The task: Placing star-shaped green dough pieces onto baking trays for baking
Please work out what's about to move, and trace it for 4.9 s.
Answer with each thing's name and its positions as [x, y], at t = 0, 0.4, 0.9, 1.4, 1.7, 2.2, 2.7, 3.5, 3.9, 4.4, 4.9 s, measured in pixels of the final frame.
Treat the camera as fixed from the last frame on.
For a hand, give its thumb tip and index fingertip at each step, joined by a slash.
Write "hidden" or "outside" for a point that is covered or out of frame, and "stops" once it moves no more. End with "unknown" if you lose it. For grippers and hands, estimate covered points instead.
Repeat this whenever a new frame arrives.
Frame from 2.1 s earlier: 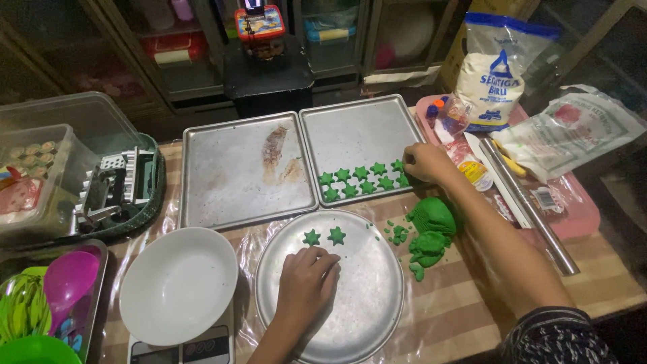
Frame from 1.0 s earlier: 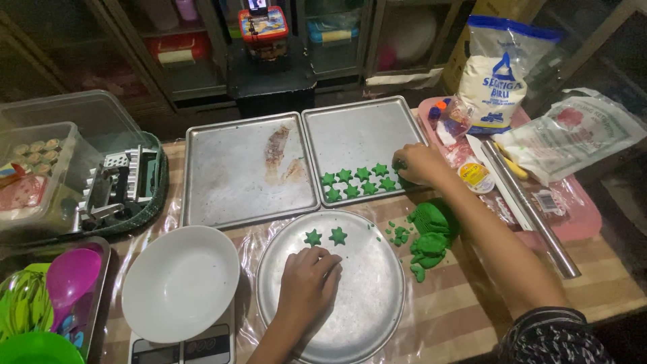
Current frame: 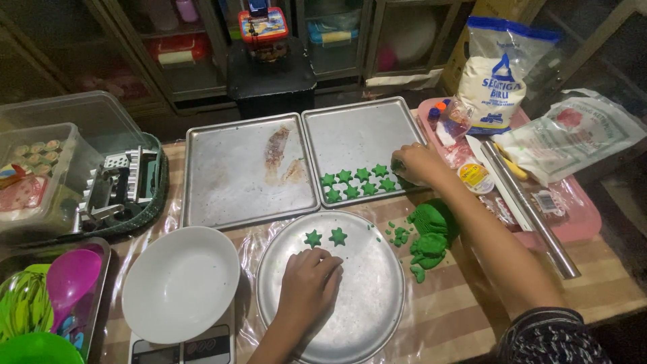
green dough star: [338, 237] [338, 237] [338, 237] [338, 237] [338, 237] [338, 237] [336, 235] [390, 170] [416, 162] stops
left hand: [338, 269]/[340, 266] [338, 270]/[340, 266] [340, 270]/[342, 267] [339, 270]/[341, 266] [338, 270]/[341, 266] [292, 266]/[308, 242] [308, 255]/[313, 243] [312, 256]/[315, 247] [314, 257]/[317, 247] stops
right hand: [397, 172]/[395, 166] [426, 179]/[400, 158] [416, 179]/[396, 162] [425, 180]/[395, 161] [425, 181]/[399, 164] [381, 206]/[359, 187] [341, 245]/[340, 232] [384, 180]/[384, 175] [416, 166]/[423, 159] stops

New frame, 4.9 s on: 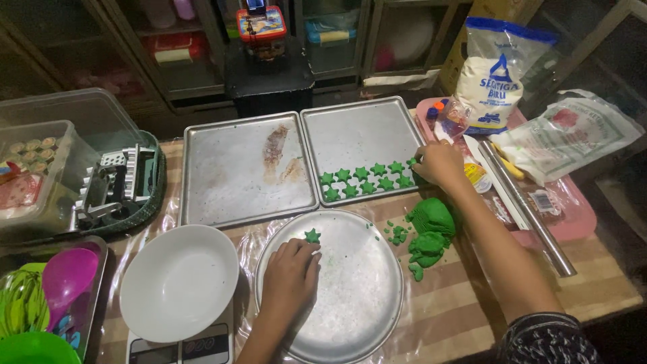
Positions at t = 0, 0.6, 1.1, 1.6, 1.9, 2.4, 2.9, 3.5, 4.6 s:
left hand: [317, 257]/[319, 249] [317, 258]/[320, 249] [317, 258]/[320, 250] [318, 259]/[320, 250] [318, 259]/[321, 250] [319, 259]/[321, 251] [317, 259]/[320, 250] [286, 262]/[297, 243] [289, 271]/[298, 264]
right hand: [414, 165]/[417, 159] [413, 166]/[418, 158] [441, 177]/[421, 154] [440, 180]/[415, 160] [436, 175]/[412, 155] [430, 176]/[406, 160] [443, 176]/[416, 159] [375, 238]/[359, 224] [351, 267]/[341, 263]

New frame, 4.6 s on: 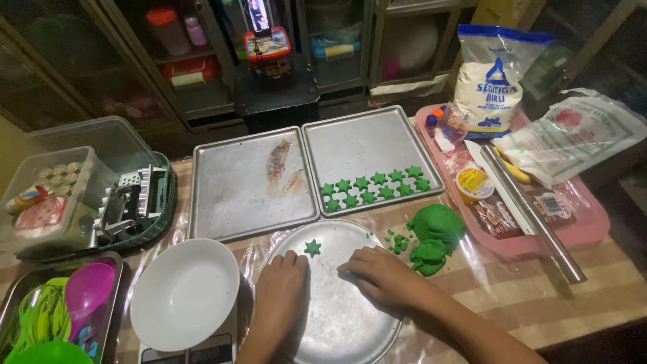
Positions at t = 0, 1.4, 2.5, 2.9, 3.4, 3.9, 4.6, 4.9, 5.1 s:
left hand: [291, 283]/[299, 275] [312, 181]/[326, 171] [315, 254]/[329, 225] [293, 269]/[311, 242] [291, 272]/[310, 244] [291, 274]/[310, 247] stops
right hand: [348, 278]/[339, 273] [349, 273]/[341, 273] [353, 187]/[327, 173] [344, 186]/[323, 170] [346, 184]/[320, 163] [332, 177]/[325, 172] [330, 178]/[322, 166] [335, 177]/[317, 174] [331, 172]/[319, 171]

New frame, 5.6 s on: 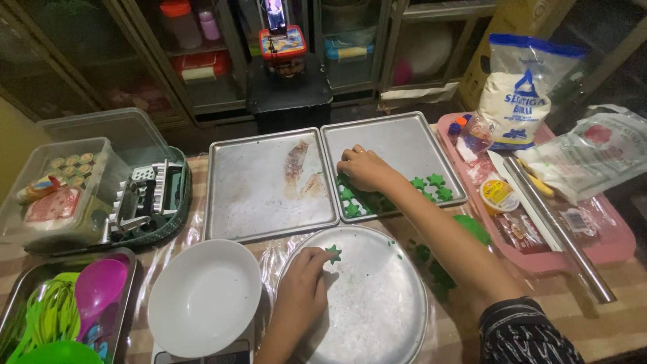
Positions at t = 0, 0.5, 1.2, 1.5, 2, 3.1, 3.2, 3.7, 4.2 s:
green dough star: [334, 254] [333, 254] [332, 252] [334, 254] [333, 254] [365, 174] [367, 170] [360, 175] [360, 175]
left hand: [317, 279]/[337, 258] [323, 275]/[337, 258] [317, 279]/[335, 258] [314, 277]/[334, 256] [314, 265]/[322, 250] [312, 268]/[323, 249] [309, 271]/[324, 249] [319, 265]/[325, 252] [319, 266]/[326, 253]
right hand: [354, 175]/[344, 171] [353, 178]/[344, 172] [369, 180]/[341, 171] [361, 186]/[340, 175] [358, 203]/[335, 183] [365, 180]/[370, 170] [365, 177]/[371, 166] [360, 177]/[367, 173] [359, 178]/[368, 175]

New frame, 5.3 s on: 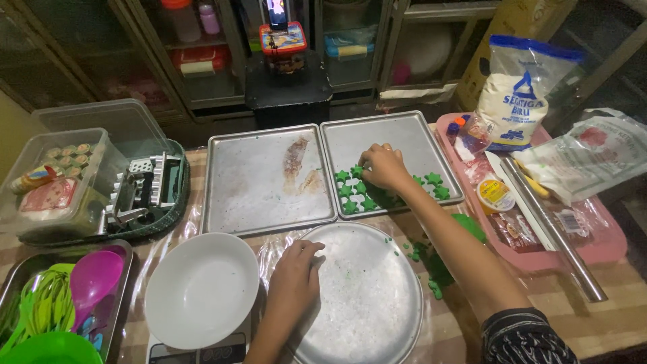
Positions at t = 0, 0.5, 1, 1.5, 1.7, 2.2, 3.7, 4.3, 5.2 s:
left hand: [317, 261]/[323, 249] [318, 261]/[323, 249] [319, 260]/[323, 249] [317, 261]/[325, 249] [318, 260]/[325, 250] [320, 258]/[327, 249] [337, 275]/[337, 269] stops
right hand: [364, 171]/[361, 166] [368, 173]/[359, 169] [380, 180]/[357, 171] [383, 185]/[360, 171] [381, 187]/[354, 169] [402, 246]/[391, 229] [426, 263]/[442, 279] [408, 251]/[387, 231] [423, 237]/[434, 261]

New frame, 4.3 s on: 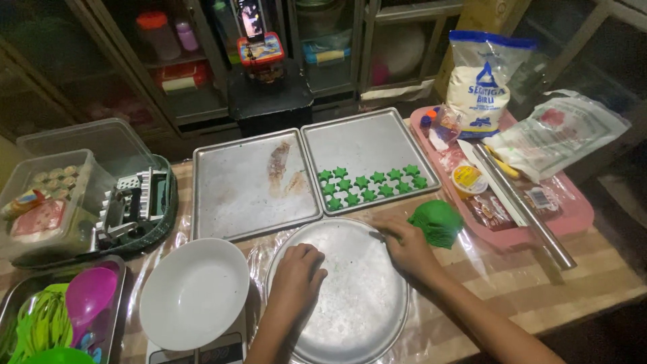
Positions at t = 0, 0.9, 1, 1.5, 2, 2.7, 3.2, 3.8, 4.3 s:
green dough scraps: hidden hidden hidden [425, 262] [415, 270] [428, 263] [423, 266] [435, 263] [424, 286]
left hand: [324, 270]/[321, 268] [324, 272]/[323, 266] [324, 270]/[322, 265] [323, 272]/[322, 265] [324, 272]/[321, 269] [312, 283]/[314, 269] outside/[154, 342] [237, 346]/[232, 338] [464, 294]/[455, 251]
right hand: [389, 239]/[368, 222] [402, 225]/[414, 247] [396, 221]/[388, 216] [409, 262]/[412, 242] [403, 266]/[410, 268] [414, 255]/[419, 268] [406, 259]/[425, 275] [435, 230]/[443, 260] [442, 210]/[421, 213]

